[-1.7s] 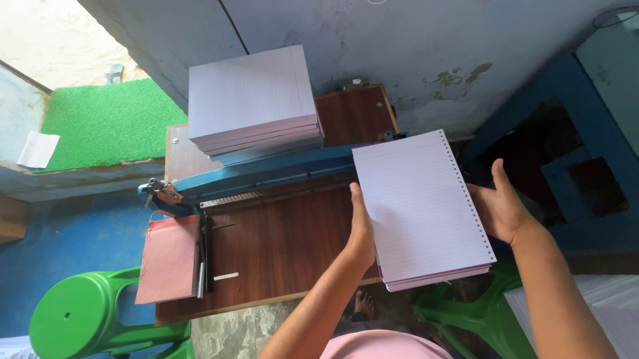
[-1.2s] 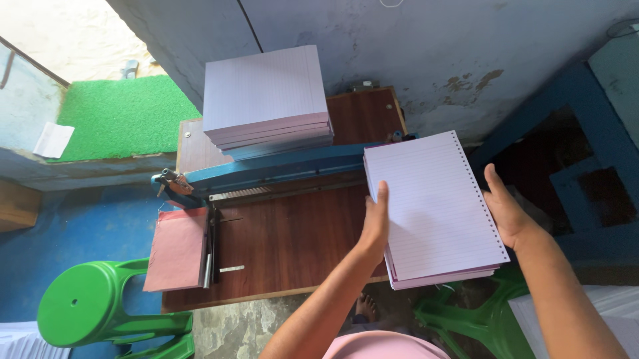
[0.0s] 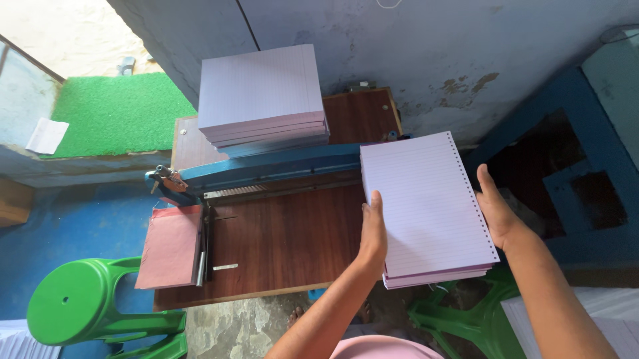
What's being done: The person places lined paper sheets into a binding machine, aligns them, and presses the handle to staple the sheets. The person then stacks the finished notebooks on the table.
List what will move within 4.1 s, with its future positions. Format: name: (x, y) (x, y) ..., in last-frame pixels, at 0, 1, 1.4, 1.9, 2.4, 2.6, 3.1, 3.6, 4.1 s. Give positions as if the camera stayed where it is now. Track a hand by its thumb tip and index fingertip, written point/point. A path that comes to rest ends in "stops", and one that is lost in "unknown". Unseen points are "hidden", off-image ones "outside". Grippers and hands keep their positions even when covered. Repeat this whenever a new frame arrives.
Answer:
bundle of lined paper sheets: (260, 86) (260, 86) (260, 86) (260, 86) (260, 84) (260, 81) (261, 80) (255, 91) (270, 159)
left hand: (377, 196)/(365, 206) (318, 182)/(325, 183) (284, 180)/(293, 178) (283, 179)/(292, 179) (288, 181)/(297, 182) (293, 166)/(303, 165) (279, 103)/(291, 109) (274, 119)/(284, 125) (275, 198)/(284, 200)
right hand: (484, 168)/(451, 191) (428, 110)/(453, 92) (328, 120)/(332, 106) (314, 117)/(315, 112) (314, 112)/(314, 110) (315, 110)/(317, 109) (311, 112)/(312, 108) (326, 125)/(327, 134) (348, 189)/(348, 185)

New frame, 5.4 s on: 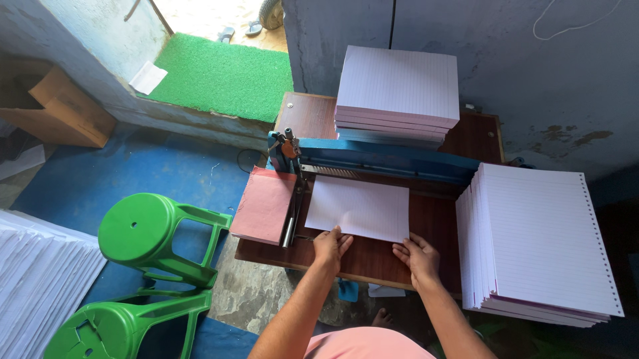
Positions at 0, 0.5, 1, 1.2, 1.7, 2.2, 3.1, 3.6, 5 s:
bundle of lined paper sheets: (358, 207) (352, 206) (351, 208) (353, 210) (357, 211) (357, 211) (357, 211) (357, 212) (377, 189)
left hand: (337, 221)/(343, 227) (330, 218)/(336, 224) (331, 220)/(335, 223) (333, 227)/(336, 229) (341, 236)/(341, 238) (343, 242)/(346, 239) (337, 239)/(340, 237) (335, 232)/(340, 238) (341, 182)/(346, 179)
right hand: (406, 238)/(405, 233) (396, 235)/(395, 229) (396, 236)/(395, 229) (399, 239)/(398, 232) (404, 234)/(411, 229) (405, 222)/(406, 219) (401, 225)/(405, 216) (399, 232)/(399, 231) (422, 220)/(416, 214)

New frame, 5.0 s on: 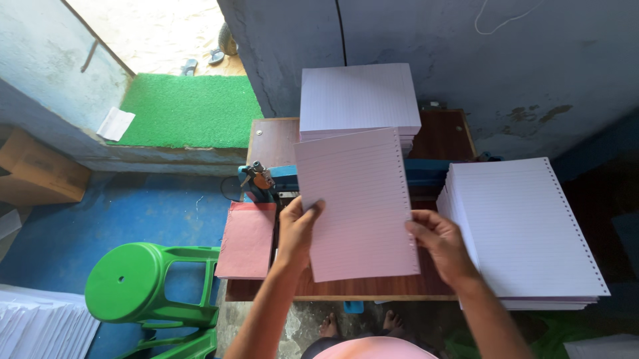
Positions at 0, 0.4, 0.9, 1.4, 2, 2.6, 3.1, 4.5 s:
bundle of lined paper sheets: (356, 204) (465, 213) (515, 229) (520, 232) (517, 233) (517, 232) (526, 223) (526, 223)
left hand: (322, 202)/(326, 197) (414, 204)/(412, 199) (470, 210)/(462, 212) (456, 212)/(452, 211) (455, 217)/(442, 200) (475, 230)/(444, 214) (410, 181)/(396, 175) (359, 120)/(364, 123)
right hand: (408, 225)/(402, 219) (519, 226)/(515, 219) (560, 241)/(564, 237) (564, 249)/(571, 245) (562, 251)/(571, 247) (559, 245)/(576, 242) (438, 140)/(442, 132) (394, 125)/(396, 121)

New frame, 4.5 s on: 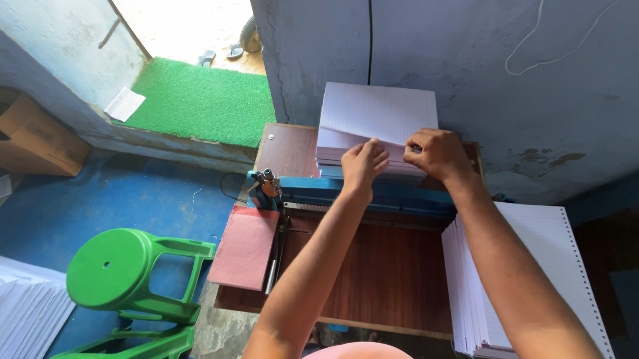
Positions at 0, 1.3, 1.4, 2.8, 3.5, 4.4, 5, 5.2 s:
bundle of lined paper sheets: (377, 114) (369, 171) (366, 193) (341, 239) stops
left hand: (373, 139)/(377, 142) (345, 205)/(351, 211) (341, 230)/(348, 235) (329, 256)/(334, 258) (328, 254)/(333, 257) (329, 264)/(333, 268) stops
right hand: (407, 149)/(410, 145) (411, 218)/(408, 213) (406, 240)/(402, 235) (381, 260)/(378, 259) (387, 258)/(391, 249) stops

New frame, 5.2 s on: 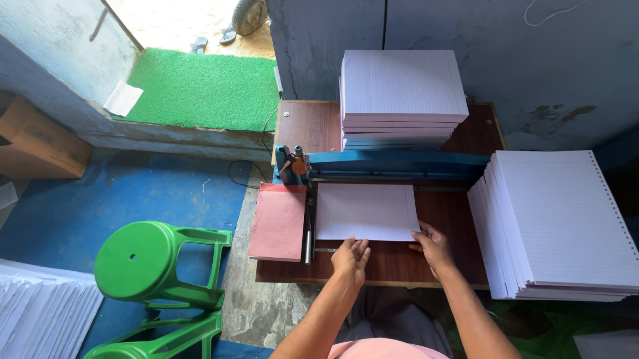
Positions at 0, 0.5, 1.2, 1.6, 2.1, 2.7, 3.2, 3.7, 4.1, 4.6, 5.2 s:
bundle of lined paper sheets: (366, 211) (368, 213) (374, 220) (389, 214) (435, 187) (561, 188) (576, 216) (587, 217) (587, 217) (585, 216) (622, 194)
left hand: (350, 237)/(354, 237) (348, 236)/(352, 238) (366, 256)/(376, 236) (369, 221)/(373, 216) (358, 183)/(362, 176) (437, 178)/(433, 168) (476, 195)/(469, 194) (477, 194)/(470, 187) (483, 196)/(465, 179) (512, 209)/(464, 186) (431, 175)/(421, 162)
right hand: (411, 228)/(414, 218) (410, 228)/(409, 227) (412, 245)/(412, 242) (431, 223)/(417, 228) (426, 211)/(422, 201) (542, 218)/(542, 209) (573, 234)/(573, 230) (581, 238)/(584, 229) (577, 240)/(582, 231) (562, 236)/(573, 227) (489, 135)/(494, 121)

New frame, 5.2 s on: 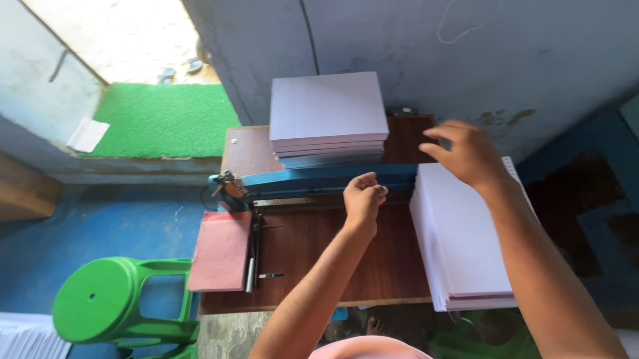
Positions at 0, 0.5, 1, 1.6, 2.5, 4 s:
left hand: (383, 188)/(375, 175) (343, 182)/(336, 172) (346, 176)/(341, 168) (347, 166)/(351, 161) (339, 145)/(347, 141) (332, 138)/(330, 137)
right hand: (425, 147)/(429, 133) (367, 137)/(367, 128) (371, 131)/(371, 129) (371, 129)/(372, 128) stops

